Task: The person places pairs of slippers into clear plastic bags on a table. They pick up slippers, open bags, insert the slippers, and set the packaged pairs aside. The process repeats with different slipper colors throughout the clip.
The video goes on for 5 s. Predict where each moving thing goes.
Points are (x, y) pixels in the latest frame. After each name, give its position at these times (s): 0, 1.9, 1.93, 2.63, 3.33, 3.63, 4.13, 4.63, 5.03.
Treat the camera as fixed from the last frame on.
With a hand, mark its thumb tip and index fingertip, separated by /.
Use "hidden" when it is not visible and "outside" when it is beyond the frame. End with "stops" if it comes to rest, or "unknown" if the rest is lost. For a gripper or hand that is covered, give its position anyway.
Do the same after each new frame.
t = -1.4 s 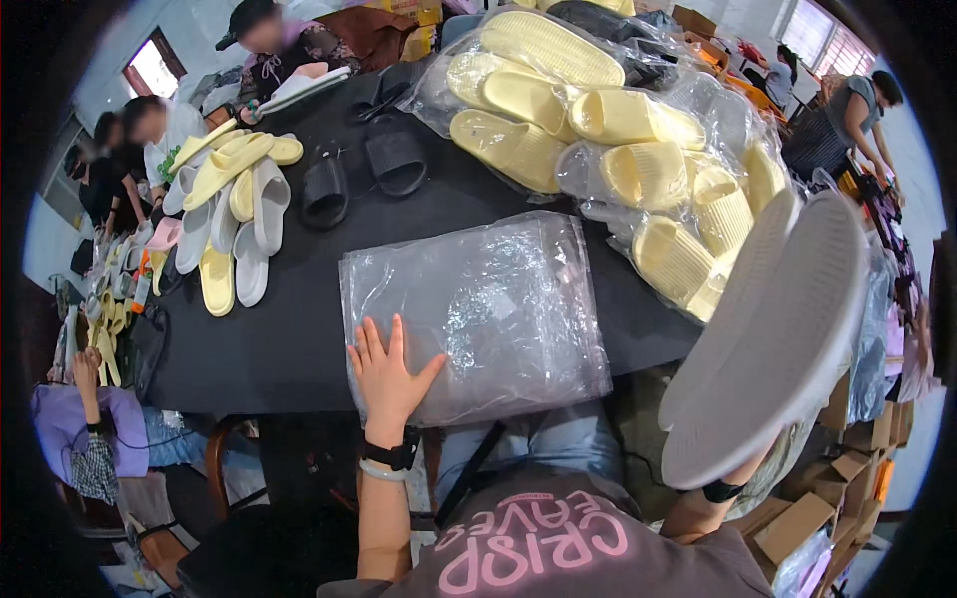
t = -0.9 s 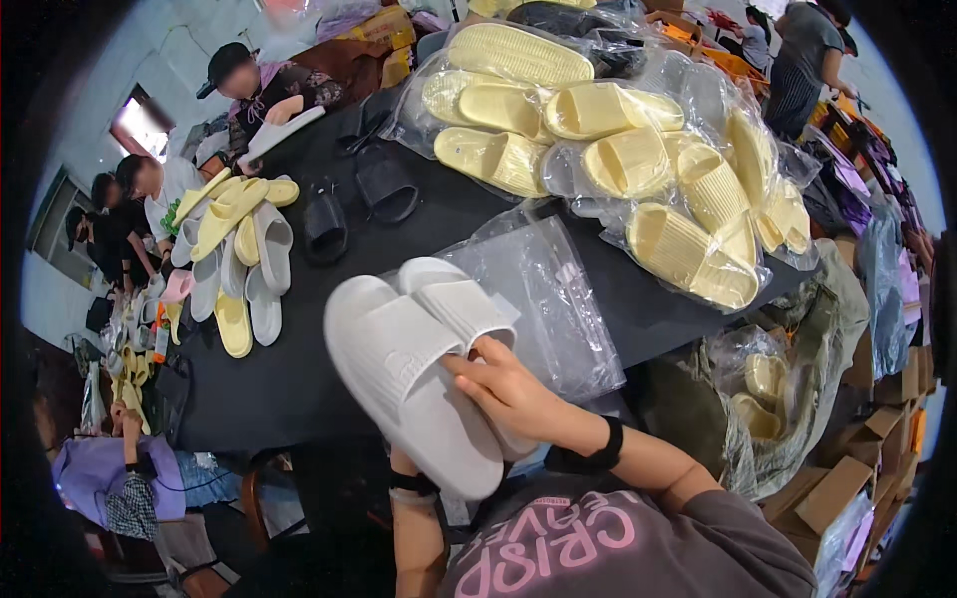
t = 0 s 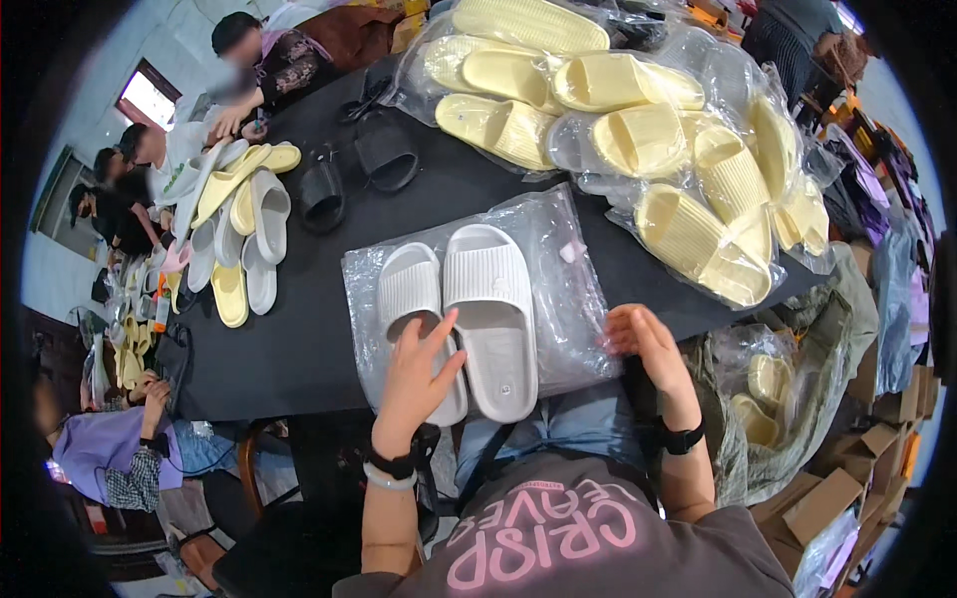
pair of light gray slippers: (461, 321) (249, 358) (241, 355) (229, 348) stops
pair of yellow slippers: (713, 224) (713, 224) (713, 224) (713, 224) (713, 224) (713, 224) (714, 239) (486, 328) (463, 307)
clear plastic bag: (709, 229) (709, 229) (709, 229) (709, 229) (709, 229) (709, 229) (711, 241) (479, 337) (479, 312)
left hand: (458, 352)/(450, 319) (240, 362)/(241, 357) (233, 361)/(234, 355) (394, 364)/(368, 335) (399, 357)/(369, 324) (399, 356)/(366, 326) (403, 357)/(368, 325) (410, 356)/(373, 324) (380, 350)/(368, 322)
right hand: (631, 312)/(612, 311) (538, 340)/(539, 294) (537, 341)/(538, 295) (543, 356)/(540, 303) (540, 277)/(548, 233) (673, 272)/(699, 218) (774, 261)/(781, 249) (554, 272)/(547, 263) (556, 286)/(560, 255)

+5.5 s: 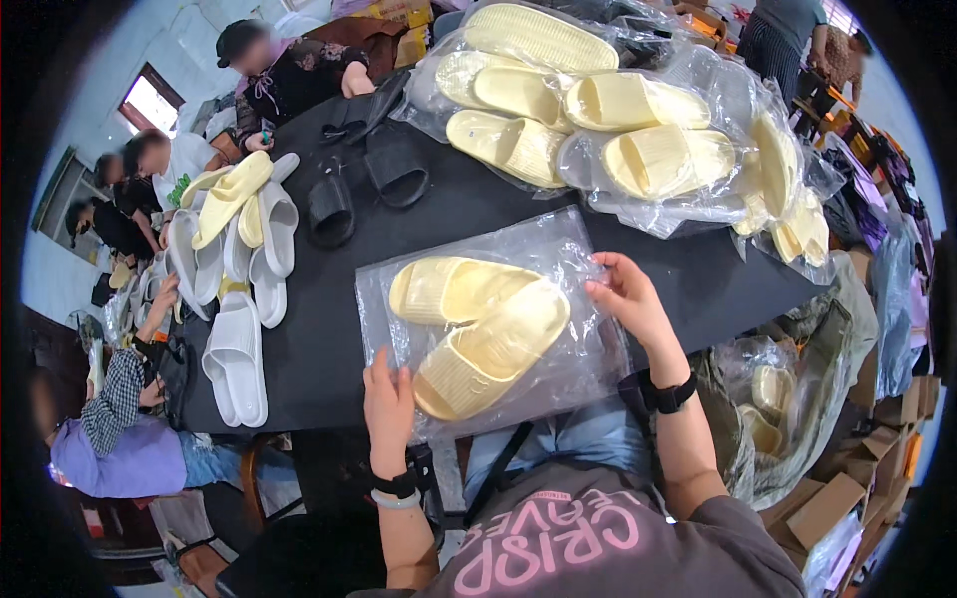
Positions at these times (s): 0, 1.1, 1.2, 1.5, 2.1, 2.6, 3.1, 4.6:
pair of yellow slippers: (478, 329) (468, 331) (467, 331) (478, 335) (471, 335) (548, 327) (685, 317) (499, 318)
left hand: (404, 373)/(382, 349) (387, 373)/(375, 346) (387, 368)/(375, 341) (408, 353)/(397, 327) (409, 352)/(396, 324) (425, 355)/(397, 329) (433, 365)/(401, 334) (523, 342)/(511, 309)
right hand: (587, 287)/(597, 250) (553, 351)/(534, 319) (539, 350)/(519, 317) (531, 345)/(535, 329) (478, 357)/(467, 345) (578, 357)/(570, 350) (717, 352)/(705, 328) (595, 339)/(584, 312)

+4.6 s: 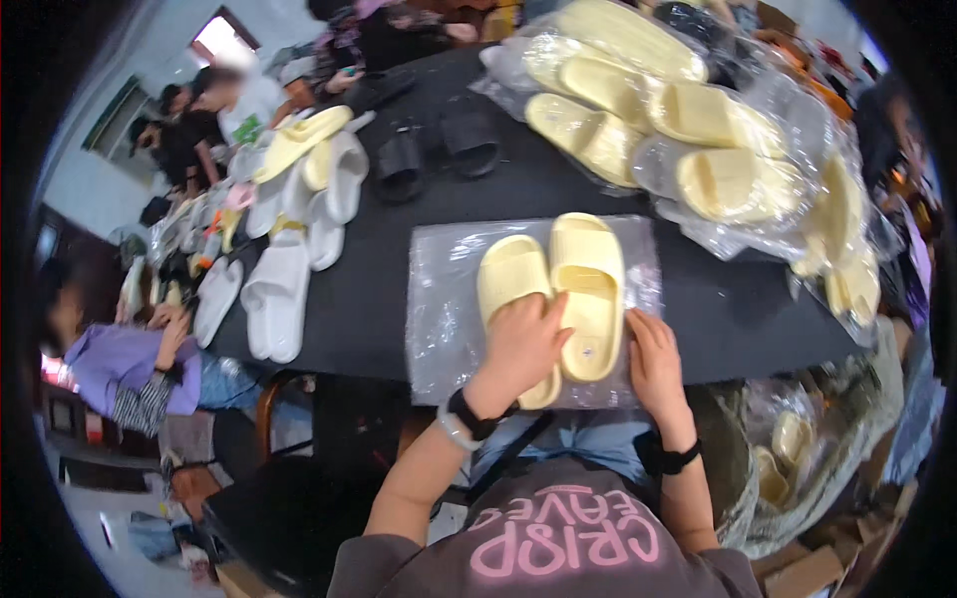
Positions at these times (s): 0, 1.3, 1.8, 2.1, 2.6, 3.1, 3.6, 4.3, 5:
pair of yellow slippers: (552, 302) (347, 302) (299, 305) stops
pair of yellow slippers: (727, 154) (727, 154) (727, 154) (727, 154) (727, 154) (727, 154) (727, 154) (614, 199) (543, 283)
clear plastic bag: (739, 157) (739, 157) (739, 157) (739, 157) (739, 157) (739, 157) (739, 157) (634, 207) (568, 286)
left hand: (569, 331)/(565, 296) (366, 317)/(351, 295) (304, 312)/(298, 298) (294, 310)/(296, 295) (447, 355)/(439, 321) (451, 353)/(441, 320) (454, 360)/(438, 323) (463, 359)/(446, 322) (452, 360)/(442, 332)
right hand: (638, 345)/(634, 315) (644, 345)/(636, 316) (644, 346)/(636, 318) (631, 345)/(629, 317) (659, 363)/(679, 326) (663, 408)/(654, 401) (743, 266)/(781, 238) (635, 231)/(654, 228) (540, 323)/(560, 311)

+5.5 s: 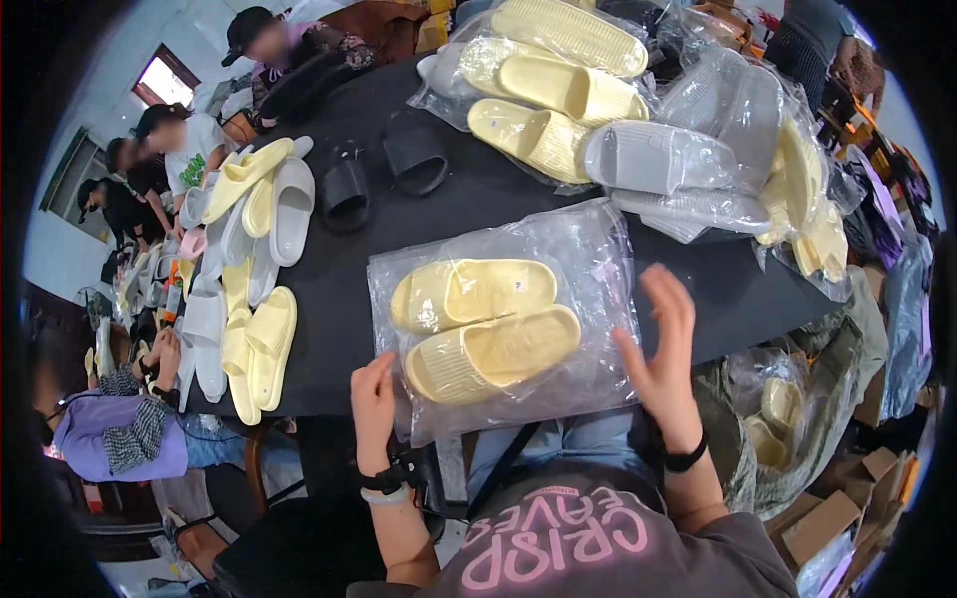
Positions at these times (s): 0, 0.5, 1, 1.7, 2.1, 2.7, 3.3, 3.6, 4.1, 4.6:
pair of yellow slippers: (483, 326) (496, 323) (483, 335) (485, 332) (478, 322) (472, 325) (625, 296) (774, 299) (484, 346) (510, 335)
clear plastic bag: (511, 318) (519, 320) (521, 337) (525, 325) (519, 317) stops
left hand: (387, 372)/(389, 358) (405, 370)/(389, 347) (386, 376)/(386, 355) (417, 357)/(407, 328) (417, 355)/(404, 327) (430, 351)/(414, 324) (457, 361)/(409, 327) (469, 373)/(436, 328) (472, 379)/(457, 337) (430, 372)/(408, 340)
right hand: (617, 332)/(647, 276) (579, 333)/(580, 272) (667, 346)/(635, 325) (554, 314)/(565, 267) (575, 276)/(568, 248) (488, 355)/(474, 343) (641, 325)/(635, 316) (772, 338)/(780, 308) (507, 374)/(505, 360) (592, 345)/(593, 307)

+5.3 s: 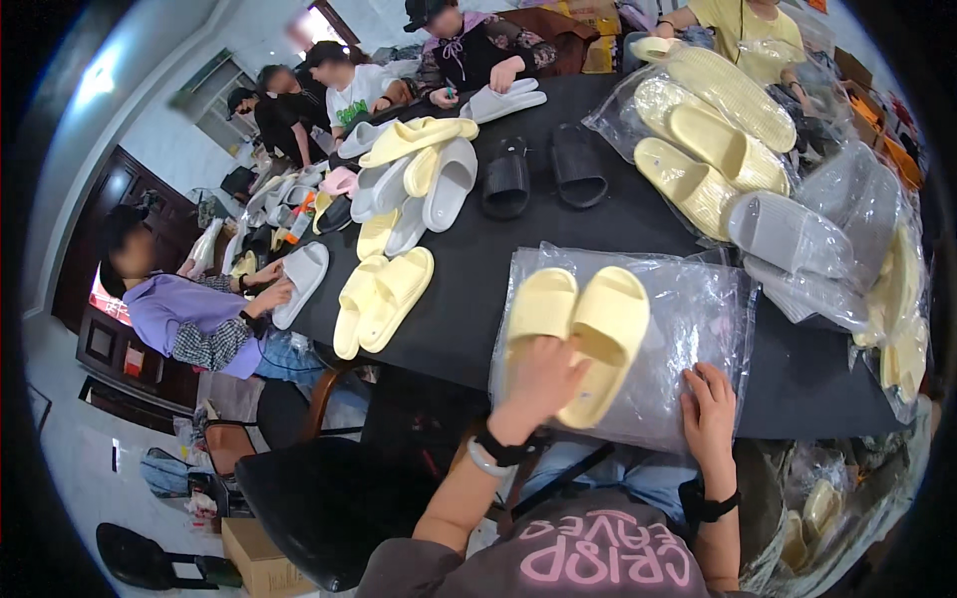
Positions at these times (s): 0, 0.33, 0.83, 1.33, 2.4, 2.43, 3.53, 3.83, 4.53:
pair of yellow slippers: (577, 338) (473, 315) (459, 318) (415, 306) (397, 307) stops
left hand: (585, 361)/(578, 336) (465, 331)/(464, 310) (470, 343)/(458, 320) (412, 322)/(408, 305) (514, 375)/(504, 339) (512, 376)/(502, 339) (561, 356)/(545, 322) (558, 353)/(535, 320) (565, 359)/(538, 318)
right hand: (689, 401)/(691, 376) (690, 401)/(692, 376) (691, 400)/(695, 377) (691, 402)/(695, 377) (727, 412)/(725, 402) (726, 411)/(724, 402) (739, 327)/(740, 308) (726, 263)/(717, 273) (714, 427)/(749, 380)

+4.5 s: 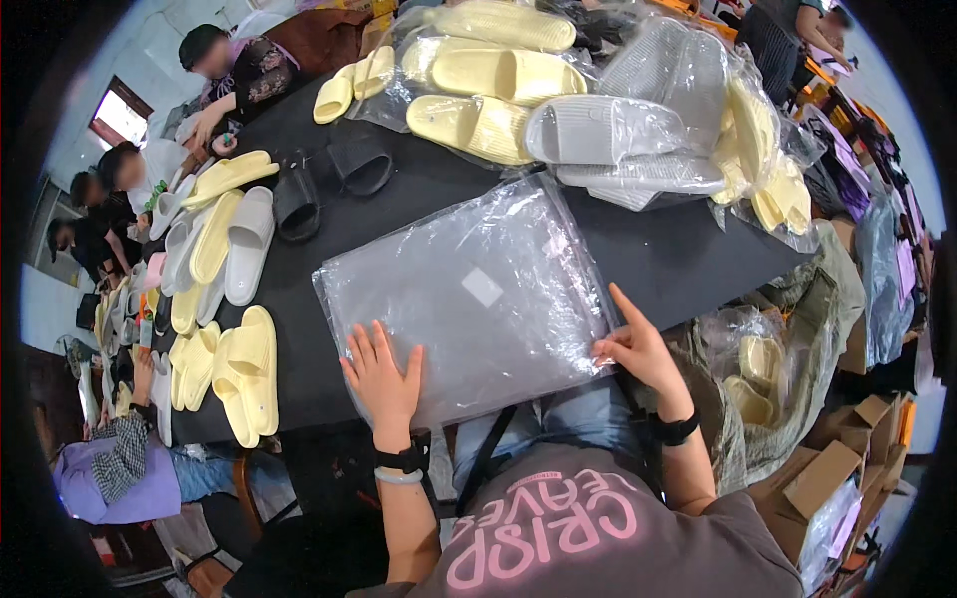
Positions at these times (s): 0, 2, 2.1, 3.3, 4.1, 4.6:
gray slippers in clear bag: (616, 147) (451, 282) (457, 287) (423, 233) (478, 299) (473, 302)
clear plastic bag: (471, 302) (485, 390) (485, 390) (485, 390) hidden hidden
stack of clear plastic bags: (471, 305) (463, 339) stops
left hand: (417, 350)/(372, 323) (422, 359)/(382, 334) (423, 362)/(383, 337) (422, 352)/(379, 330) (390, 378)/(362, 355) (388, 409)/(355, 377)
right hand: (598, 347)/(614, 286) (538, 236)/(529, 225) (530, 244)/(521, 235) (555, 278)/(516, 236) (603, 287)/(609, 263) (630, 283)/(619, 252)

